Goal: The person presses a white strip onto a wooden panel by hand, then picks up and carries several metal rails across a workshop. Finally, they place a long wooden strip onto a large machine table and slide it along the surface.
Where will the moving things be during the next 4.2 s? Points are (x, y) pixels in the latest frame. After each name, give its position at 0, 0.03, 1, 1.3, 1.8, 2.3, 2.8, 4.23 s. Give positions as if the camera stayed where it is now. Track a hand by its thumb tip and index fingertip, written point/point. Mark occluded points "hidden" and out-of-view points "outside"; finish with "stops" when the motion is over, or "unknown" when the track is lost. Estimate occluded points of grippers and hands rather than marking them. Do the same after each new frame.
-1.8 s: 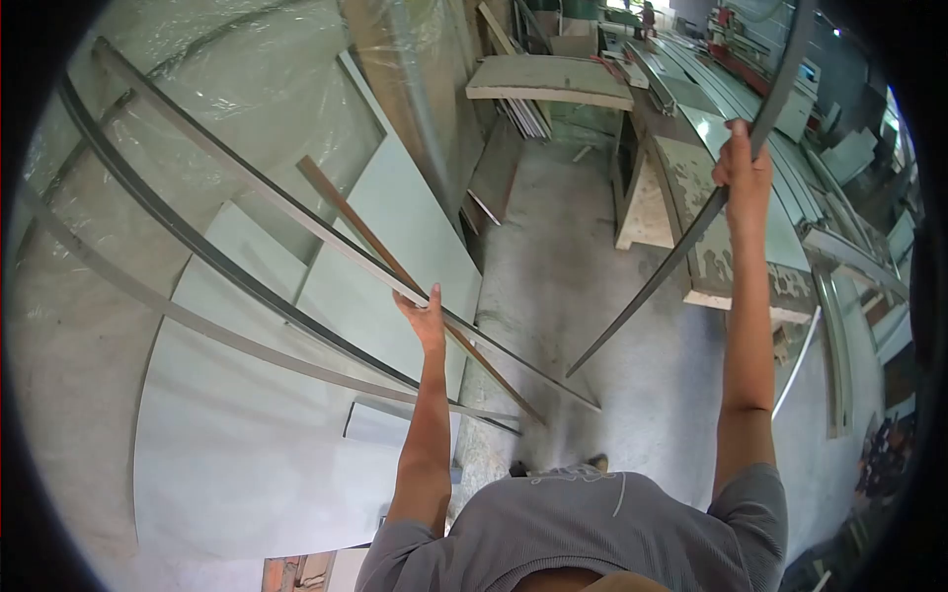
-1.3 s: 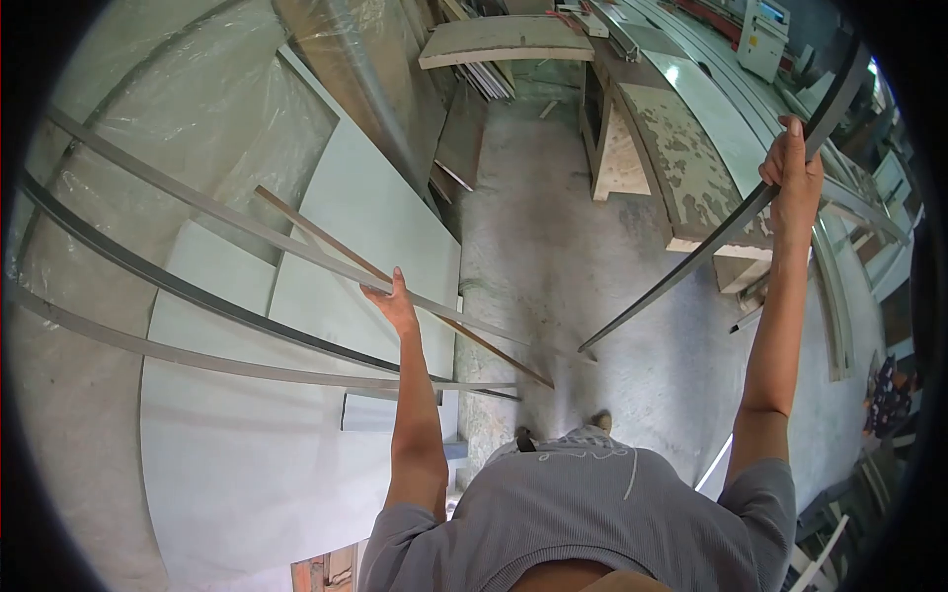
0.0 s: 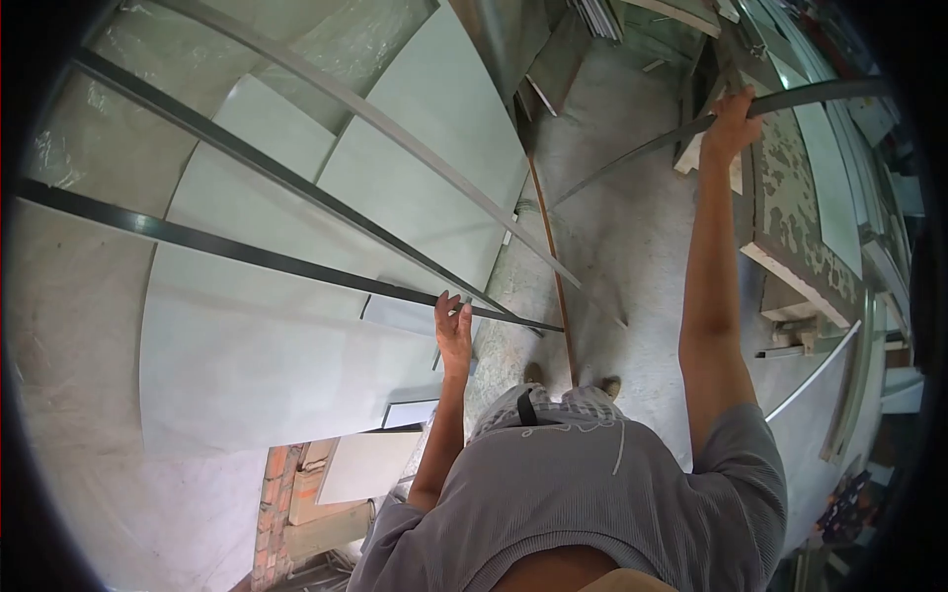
long dark grey strip: (718, 117) (719, 118) (854, 201) (883, 246) (791, 238) (857, 267) (805, 251) (774, 301)
long dark grey rail: (281, 263) (284, 264) (301, 270) stops
left hand: (468, 308)/(445, 292) (470, 307)/(446, 291) (639, 282)/(623, 231) (780, 310)/(771, 250) (790, 314)/(787, 301) (866, 282)/(860, 274) (841, 291)/(833, 291) (713, 376)/(686, 342)

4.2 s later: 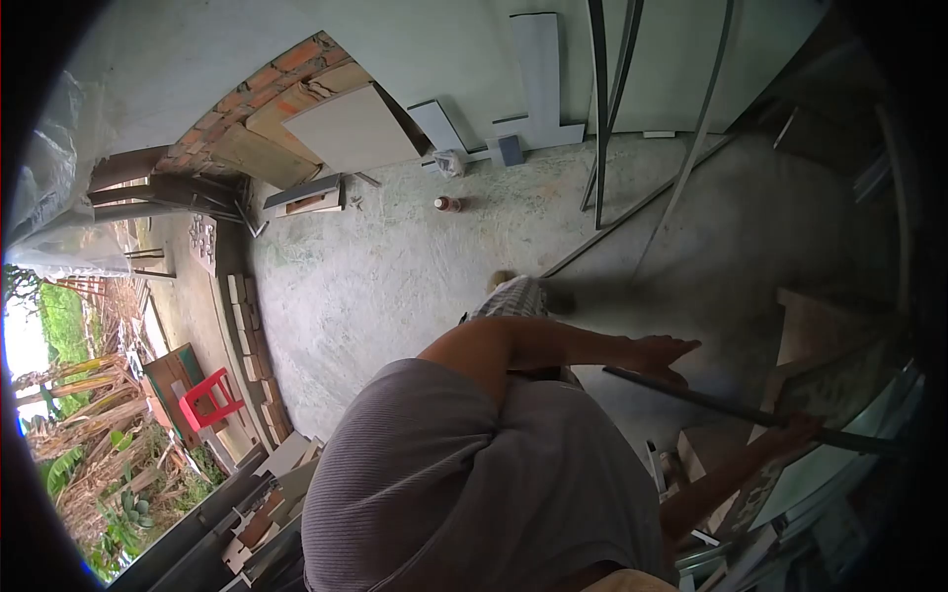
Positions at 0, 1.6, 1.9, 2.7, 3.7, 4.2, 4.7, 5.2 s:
long dark grey strip: (770, 420) (704, 414) (790, 451) (780, 443) (750, 462) (799, 438) (797, 453) (820, 460)
left hand: (681, 389)/(695, 340) (482, 380)/(485, 358) (534, 419)/(536, 398) (560, 448)/(561, 431) (627, 468)/(626, 442) (658, 462)/(664, 452) (693, 463)/(674, 468) (713, 486)/(694, 486)
right hand: (807, 425)/(824, 413) (772, 398)/(773, 381) (799, 436)/(785, 436) (791, 425)/(782, 419) (785, 432)/(792, 422) (749, 455)/(763, 448) (726, 454)/(748, 452) (758, 456)/(778, 455)

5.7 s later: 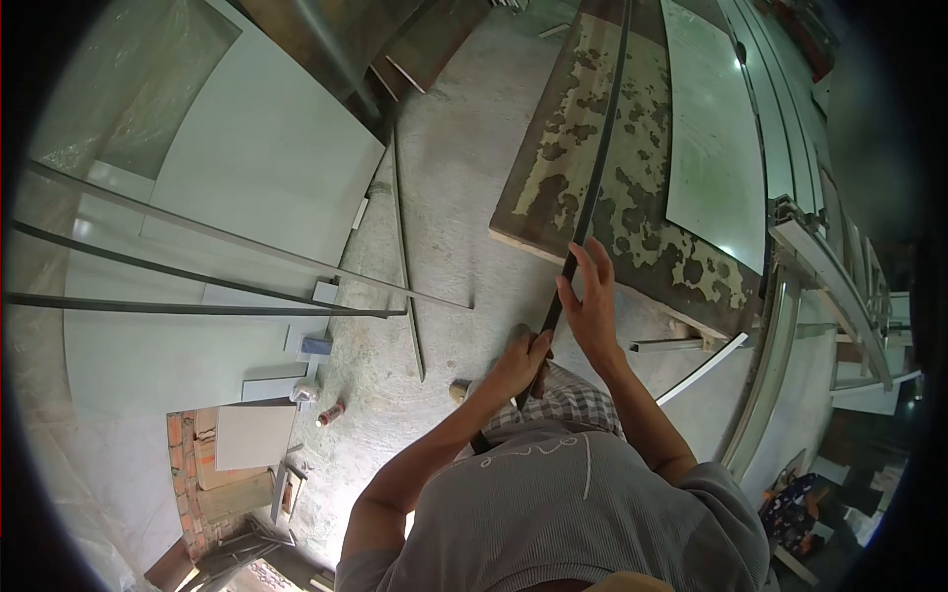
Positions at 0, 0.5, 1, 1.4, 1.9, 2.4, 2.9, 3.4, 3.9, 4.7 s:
long dark grey strip: (600, 163) (619, 133) (619, 123) (622, 104) (632, 87) (636, 78) (632, 44) (632, 33) (631, 20) outside
left hand: (546, 334)/(547, 358) (580, 266)/(592, 297) (578, 319)/(557, 315) (581, 290)/(564, 294) (605, 237)/(594, 236) (604, 254)/(588, 245) (587, 250)/(578, 249) (621, 155)/(603, 149) (616, 61)/(608, 69) (629, 24)/(628, 29)
right hand: (561, 280)/(573, 248) (599, 251)/(584, 252) (589, 240)/(581, 251) (594, 248)/(600, 237) (611, 226)/(615, 210) (617, 168)/(609, 177) (618, 115)/(610, 121) (613, 87)/(608, 94) (617, 68)/(610, 74) (624, 42)/(631, 45)

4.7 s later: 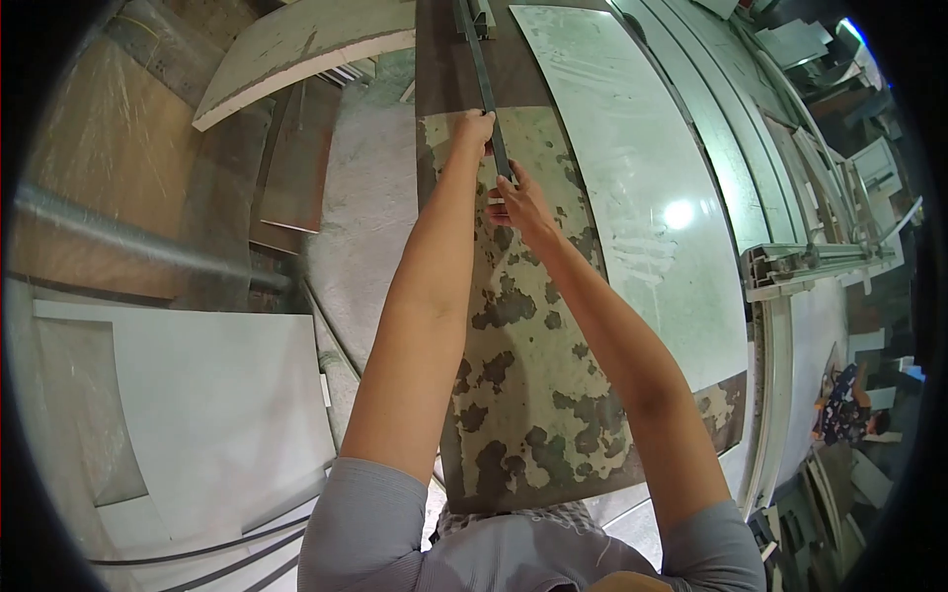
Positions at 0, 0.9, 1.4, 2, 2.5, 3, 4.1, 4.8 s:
long dark grey strip: (480, 67) (476, 48) (510, 36) (529, 162) (495, 206) (408, 225) (416, 332) (390, 306)
left hand: (492, 111)/(493, 118) (487, 81)/(489, 87) (462, 48)/(479, 74) (573, 252)/(568, 268) (549, 384)/(538, 397) (487, 396)/(481, 402) (463, 554)/(469, 556) (311, 552)/(319, 545)
right hand: (497, 176)/(508, 160) (492, 132)/(487, 139) (567, 147)/(545, 162) (576, 485)/(569, 469) (539, 557)/(537, 536) (523, 548)/(519, 530) (470, 517)/(473, 482) (496, 545)/(490, 530)

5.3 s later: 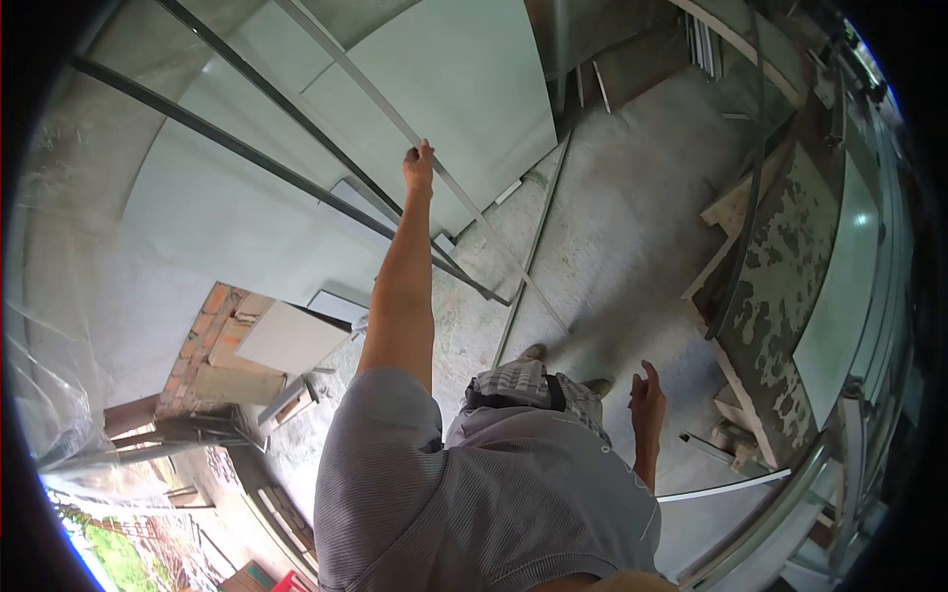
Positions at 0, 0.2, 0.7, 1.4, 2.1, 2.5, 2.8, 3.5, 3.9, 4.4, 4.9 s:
long grey strip with pale side: (415, 141) (410, 136) (544, 184) (673, 425) (721, 469) (752, 409) (757, 386) (761, 386) (765, 386) (745, 389) (728, 421)
left hand: (425, 140)/(420, 150) (439, 143)/(444, 155) (551, 196)/(549, 204) (624, 461)/(623, 443) (700, 432)/(686, 420) (742, 373)/(729, 374) (759, 344)/(748, 349) (734, 375)/(723, 349) (726, 376)/(718, 352) (675, 418)/(663, 420) (706, 415)/(694, 416)
right hand: (636, 381)/(645, 365) (617, 373)/(624, 361) (581, 382)/(608, 361) (513, 514)/(525, 514) (515, 538)/(538, 536) (569, 507)/(587, 500) (609, 477)/(624, 469) (599, 468)/(613, 462) (606, 463)/(618, 456) (628, 449)/(648, 444) (478, 586)/(475, 582)

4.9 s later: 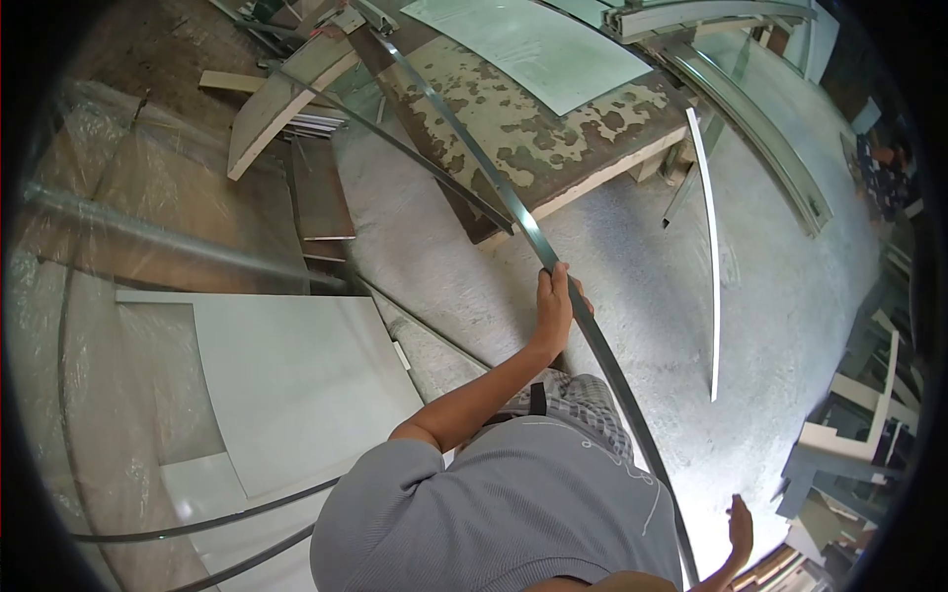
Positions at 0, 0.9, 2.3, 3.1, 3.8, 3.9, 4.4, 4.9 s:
long grey strip with pale side: (545, 255) (557, 262) (515, 180) (508, 154) (505, 144) (501, 139) (483, 114) (479, 98)
left hand: (559, 263)/(570, 269) (569, 264)/(581, 266) (492, 144)/(510, 156) (479, 122)/(468, 133) (537, 161)/(500, 147) (533, 156)/(497, 141) (515, 137)/(483, 122) (507, 120)/(478, 106)
right hand: (735, 498)/(735, 495) (716, 533)/(697, 538) (670, 500)/(654, 508) (655, 402)/(649, 423) (620, 304)/(614, 329) (616, 294)/(610, 319) (596, 245)/(588, 262) (586, 208)/(583, 226)

